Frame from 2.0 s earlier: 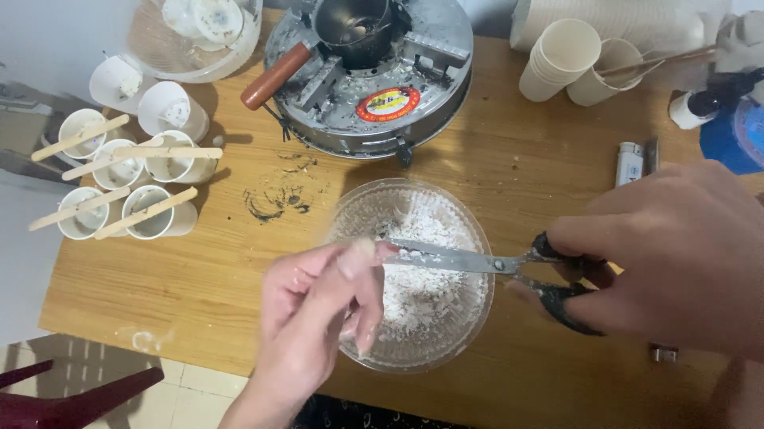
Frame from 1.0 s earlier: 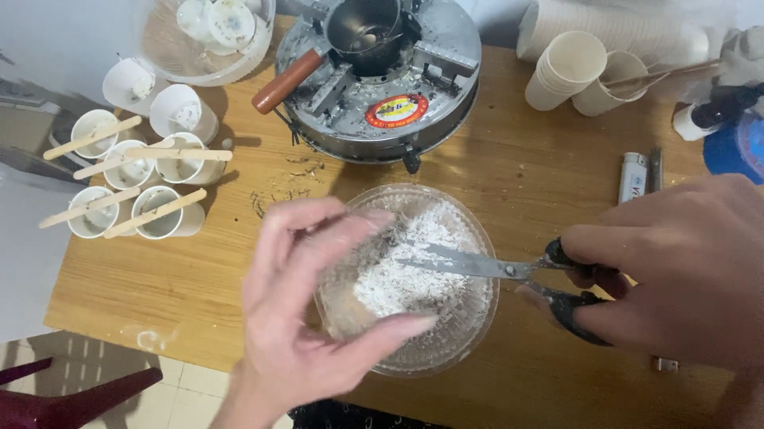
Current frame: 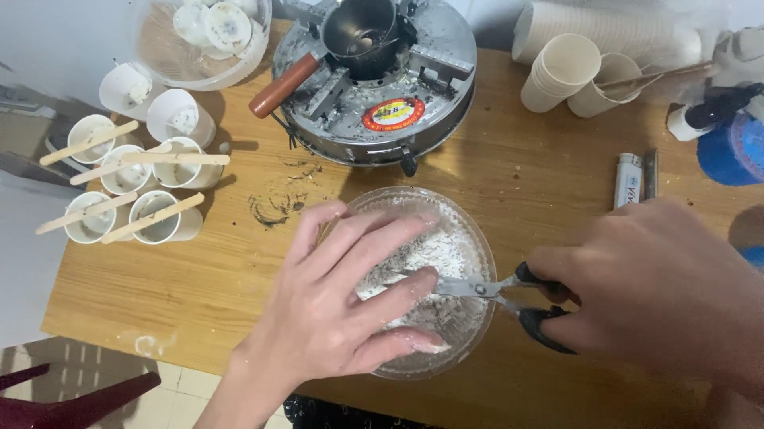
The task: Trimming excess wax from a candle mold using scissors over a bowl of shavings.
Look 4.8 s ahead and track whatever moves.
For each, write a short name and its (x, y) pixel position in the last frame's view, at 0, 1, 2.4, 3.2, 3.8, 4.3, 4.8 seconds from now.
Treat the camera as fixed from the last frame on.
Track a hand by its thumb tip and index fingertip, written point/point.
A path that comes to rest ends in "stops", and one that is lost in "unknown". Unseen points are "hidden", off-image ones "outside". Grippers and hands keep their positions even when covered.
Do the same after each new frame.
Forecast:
black-handled scissors: (481, 288) (531, 274) (499, 276) (502, 283) (515, 271) (509, 273) (505, 274)
left hand: (437, 344)/(422, 279) (420, 296)/(402, 281) (386, 245)/(380, 261) (383, 254)/(376, 278) (389, 260)/(360, 261) (356, 258)/(361, 263) (365, 254)/(365, 272)
right hand: (559, 306)/(581, 289) (561, 316)/(646, 306) (561, 303)/(610, 296) (530, 324)/(607, 297) (537, 317)/(617, 284) (534, 316)/(606, 284) (537, 318)/(604, 295)

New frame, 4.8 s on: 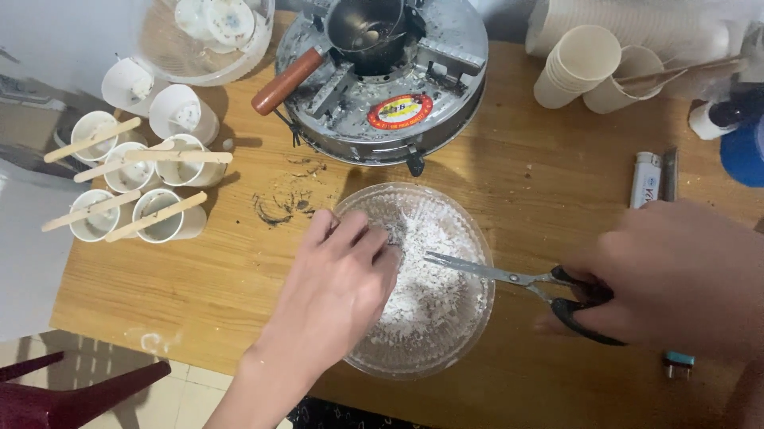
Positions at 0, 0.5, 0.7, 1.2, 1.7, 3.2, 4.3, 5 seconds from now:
black-handled scissors: (514, 278) (515, 275) (513, 275) (511, 279) (508, 278) (511, 282) (530, 326) (680, 226)
small round metal wick tab: hidden hidden hidden hidden (396, 256) (403, 264) (445, 261) (595, 190)
left hand: (370, 257)/(370, 276) (382, 254)/(371, 275) (398, 278)/(383, 267) (407, 271)/(402, 266) (387, 244)/(398, 262) (391, 251)/(388, 225) (382, 256)/(415, 265) (395, 262)/(383, 223)
right hand: (548, 324)/(620, 302) (548, 323)/(625, 300) (548, 324)/(617, 300) (541, 330)/(619, 299) (536, 322)/(617, 295) (553, 302)/(614, 288) (546, 405)/(610, 417) outside

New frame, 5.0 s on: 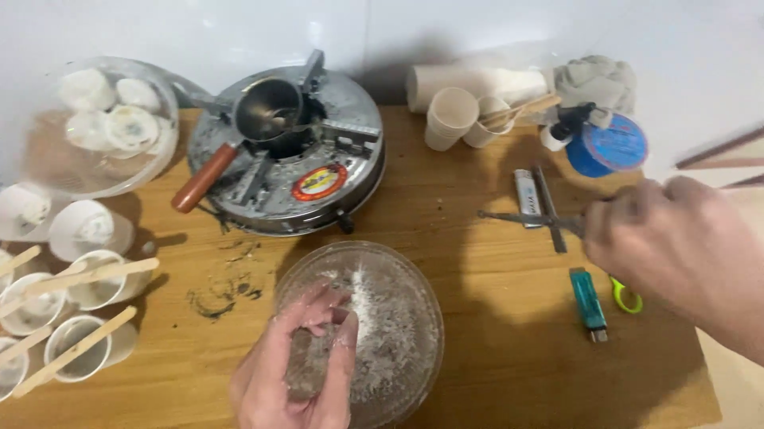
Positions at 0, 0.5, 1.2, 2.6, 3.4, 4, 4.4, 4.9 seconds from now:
black-handled scissors: (552, 220) (523, 234) (498, 327) (492, 274) (498, 273) (467, 292) (486, 272) (468, 271)
small round metal wick tab: (482, 213) (461, 251) (461, 251) (427, 258) (415, 256) (414, 257) (415, 237) (410, 236)
left hand: (344, 321)/(324, 289) (348, 317)/(331, 285) (316, 329)/(288, 294) (318, 332)/(300, 303) (317, 334)/(302, 303) (312, 345)/(296, 311) stops
right hand: (646, 209)/(632, 249) (602, 240)/(592, 271) (541, 366)/(563, 342) (543, 299)/(569, 287) (521, 298)/(560, 299) (493, 308)/(523, 311) (505, 295)/(558, 300) (500, 297)/(535, 294)

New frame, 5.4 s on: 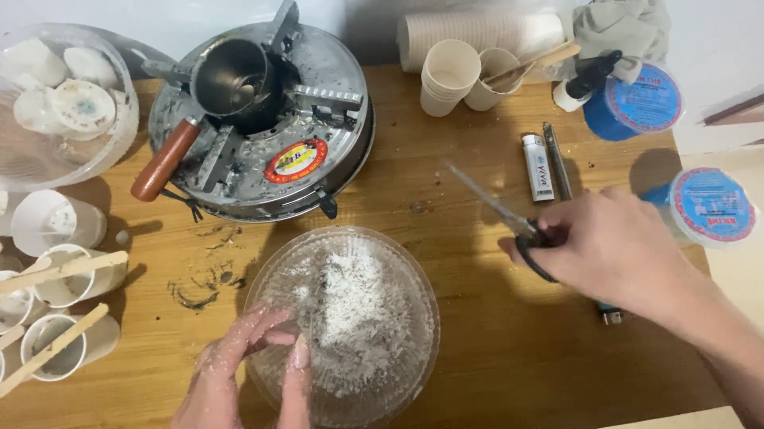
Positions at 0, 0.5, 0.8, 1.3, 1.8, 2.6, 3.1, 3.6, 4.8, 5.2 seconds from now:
black-handled scissors: (510, 218) (484, 236) (481, 233) (498, 214) (503, 209) (492, 275) (411, 309) (439, 253) (416, 278) (398, 252)
small round metal wick tab: (415, 207) (416, 205) (417, 207) (436, 191) (438, 182) stops
white wax chunk: hidden hidden hidden hidden hidden (307, 285) (307, 285) hidden (296, 341) (302, 327)
left hand: (303, 341)/(284, 305) (300, 339)/(274, 303) (297, 340)/(279, 310) (297, 339)/(280, 305) (302, 349)/(284, 306) (287, 348)/(260, 352) (282, 330)/(265, 351) (290, 321)/(292, 342) (317, 346)/(301, 321) (301, 331)/(299, 307)
right hand: (508, 252)/(554, 271) (505, 266)/(568, 265) (503, 259)/(557, 268) (532, 228)/(580, 232) (586, 216)/(571, 253) (524, 312)/(575, 295) (466, 309)/(504, 290) (480, 280)/(535, 260) (473, 269)/(498, 281) (468, 202)/(482, 262)

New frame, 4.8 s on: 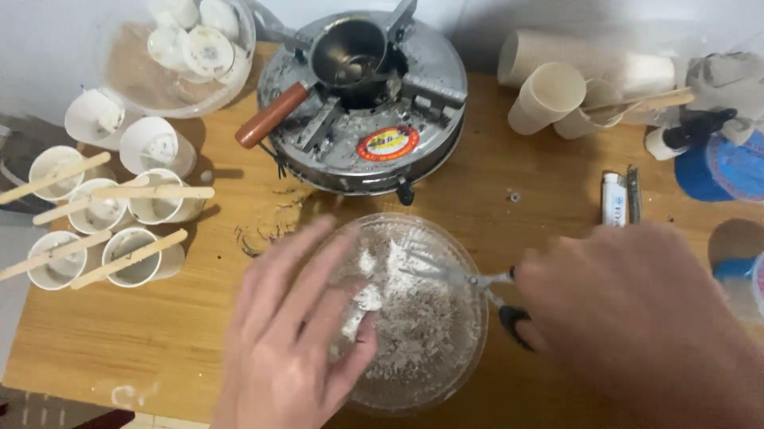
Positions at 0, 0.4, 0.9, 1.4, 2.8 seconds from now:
black-handled scissors: (475, 280) (468, 249) stops
white wax chunk: (364, 304) (369, 293) (366, 285) stops
left hand: (382, 314)/(372, 287) (366, 297)/(370, 274) (359, 295)/(370, 270) stops
right hand: (539, 285)/(562, 304) (557, 217)/(557, 279) (564, 209)/(558, 274) (541, 218)/(552, 285) (553, 243)/(554, 296)

